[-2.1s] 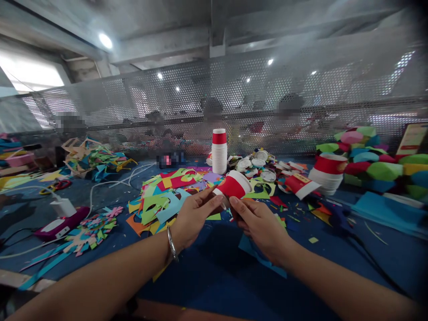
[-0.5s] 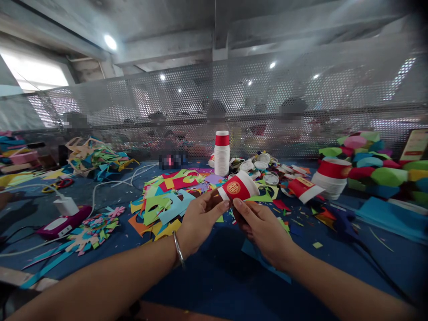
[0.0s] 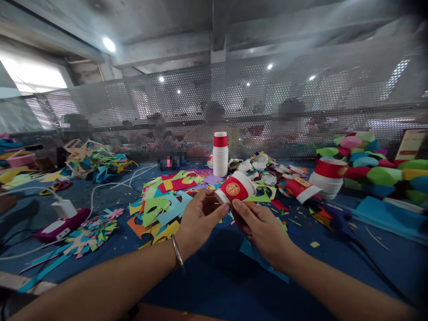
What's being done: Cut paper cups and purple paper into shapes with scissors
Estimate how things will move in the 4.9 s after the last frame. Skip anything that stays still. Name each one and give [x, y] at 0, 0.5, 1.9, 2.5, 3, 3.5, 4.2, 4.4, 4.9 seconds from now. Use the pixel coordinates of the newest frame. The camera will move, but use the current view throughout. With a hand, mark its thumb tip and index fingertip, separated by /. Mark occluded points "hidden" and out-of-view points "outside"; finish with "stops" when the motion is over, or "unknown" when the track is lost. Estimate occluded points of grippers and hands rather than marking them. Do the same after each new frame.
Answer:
red and white paper cup: [235, 189] [229, 184] [230, 188] [235, 191] [235, 190] [234, 190] [234, 197] [232, 205] [239, 208]
small scissors: hidden [229, 204] [232, 208] [234, 213] [235, 217] [235, 217] hidden hidden hidden
left hand: [231, 205]/[224, 196] [226, 200]/[217, 189] [227, 205]/[215, 186] [232, 214]/[223, 196] [233, 212]/[222, 194] [229, 211]/[218, 189] [232, 211]/[219, 189] [221, 196]/[215, 186] [231, 207]/[216, 191]

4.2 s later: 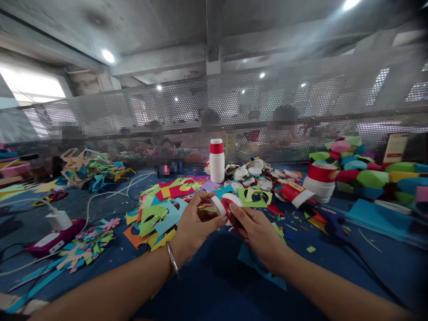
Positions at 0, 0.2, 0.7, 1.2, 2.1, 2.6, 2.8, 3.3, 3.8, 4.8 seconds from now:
red and white paper cup: [229, 204] [228, 212] [236, 215] [233, 214] [230, 216] [229, 209] [228, 206] [227, 203] [250, 183] hidden
white paper cup base: [218, 206] [214, 203] [218, 205] [218, 207] [208, 207] [211, 225] [216, 229] [221, 227] [218, 222] [219, 218]
small scissors: hidden hidden hidden hidden [243, 209] [244, 213] [245, 211] [244, 206] [269, 181] hidden
left hand: [228, 218]/[215, 196] [217, 203]/[211, 193] [226, 214]/[212, 198] [228, 214]/[213, 203] [210, 218]/[208, 194] [212, 237]/[221, 215] [217, 244]/[227, 221] [221, 241]/[228, 215] [222, 237]/[227, 209] [223, 237]/[226, 203]
right hand: [230, 202]/[235, 225] [231, 201]/[235, 223] [228, 210]/[235, 229] [228, 210]/[234, 229] [229, 213]/[243, 215] [236, 216]/[240, 215] [238, 213]/[242, 213] [241, 209]/[244, 207] [265, 186]/[270, 185] unknown

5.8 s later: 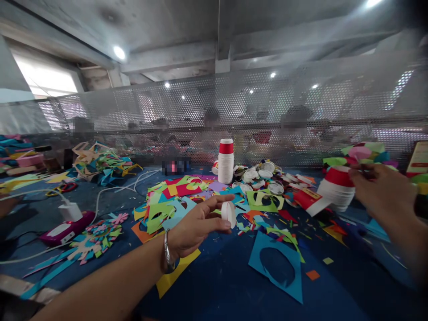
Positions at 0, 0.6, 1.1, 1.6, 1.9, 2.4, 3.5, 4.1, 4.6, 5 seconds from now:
white paper cup base: [228, 214] [227, 208] [230, 211] [232, 214] [232, 215] [232, 216] [234, 220] [231, 240] [232, 255] [234, 247]
small scissors: [321, 180] [264, 204] [250, 218] [250, 220] [250, 220] [249, 223] [250, 221] [252, 226] [251, 232] [250, 226]
left hand: [233, 227]/[236, 198] [235, 223]/[230, 193] [238, 227]/[233, 197] [240, 229]/[236, 199] [239, 231]/[238, 199] [240, 234]/[239, 204] [240, 239]/[243, 207] [235, 239]/[227, 249] [241, 255]/[234, 261] [240, 252]/[232, 261]

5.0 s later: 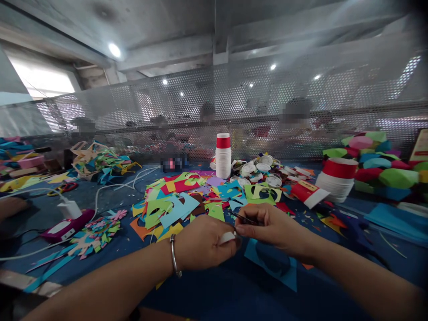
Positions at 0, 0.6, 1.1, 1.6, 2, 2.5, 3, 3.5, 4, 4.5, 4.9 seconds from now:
white paper cup base: [228, 239] [225, 224] [226, 226] [225, 232] [224, 228] [231, 220] [226, 207] [222, 203] [223, 206] stops
small scissors: [243, 218] [241, 217] [244, 221] [241, 221] [242, 206] [243, 208] [241, 209] [240, 214] [238, 216] stops
left hand: [235, 244]/[226, 253] [238, 228]/[226, 238] [237, 234]/[225, 240] [233, 237]/[221, 241] [239, 235]/[233, 226] [239, 250]/[237, 216] [231, 225]/[229, 194] [229, 220]/[226, 191] [228, 222]/[228, 193] [227, 223]/[228, 193] [228, 226]/[231, 196]
right hand: [235, 230]/[242, 234] [238, 226]/[237, 226] [238, 230]/[245, 234] [236, 227]/[244, 238] [240, 211]/[248, 223] [236, 216]/[242, 223] [238, 208]/[240, 217] [234, 220]/[235, 224] [234, 221]/[237, 230] [233, 223]/[239, 233] [236, 216]/[243, 231]

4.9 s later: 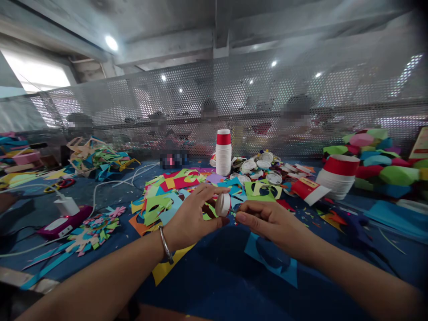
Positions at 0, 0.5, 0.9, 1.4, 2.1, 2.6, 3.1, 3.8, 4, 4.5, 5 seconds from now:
white paper cup base: [223, 205] [224, 205] [227, 220] [226, 227] [225, 244] [232, 235] [228, 216] [230, 222] stops
small scissors: [237, 214] [238, 214] [246, 215] [244, 216] [242, 222] [251, 210] [242, 212] stops
left hand: [229, 222]/[232, 193] [228, 221]/[233, 189] [229, 219]/[229, 227] [228, 224]/[228, 230] [231, 243]/[230, 246] [239, 233]/[240, 236] [231, 216]/[229, 225] [235, 223]/[230, 231] [235, 222]/[230, 228] [236, 226]/[228, 232] [238, 224]/[231, 229]
right hand: [237, 213]/[244, 227] [238, 213]/[244, 227] [235, 221]/[242, 221] [236, 221]/[238, 223] [236, 238]/[244, 246] [241, 222]/[249, 234] [240, 218]/[242, 224] [239, 221]/[252, 231] [238, 219]/[253, 231] [236, 221]/[251, 232] [237, 217]/[251, 230]

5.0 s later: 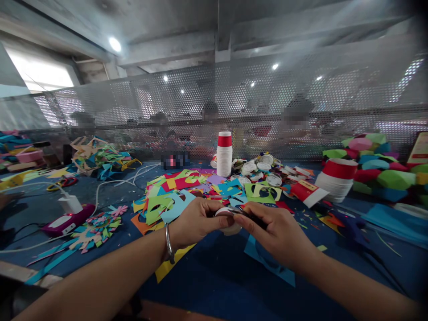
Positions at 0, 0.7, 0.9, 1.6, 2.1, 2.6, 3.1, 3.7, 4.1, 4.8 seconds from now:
white paper cup base: [229, 220] [229, 222] [229, 222] [227, 217] [229, 231] [229, 220] [229, 225] [226, 231] stops
left hand: [238, 223]/[231, 228] [238, 223]/[226, 230] [238, 223]/[229, 229] [235, 217]/[230, 208] [226, 219]/[226, 220] [228, 214]/[226, 208] [227, 241]/[230, 211] [228, 246]/[224, 226] [213, 222]/[214, 215] [202, 210]/[204, 204]
right hand: [237, 217]/[251, 230] [237, 218]/[250, 230] [237, 217]/[250, 230] [234, 212]/[235, 220] [231, 219]/[236, 228] [233, 212]/[237, 221] [233, 219]/[236, 226] [235, 220]/[238, 226] [241, 217]/[240, 219] [246, 215]/[250, 219]

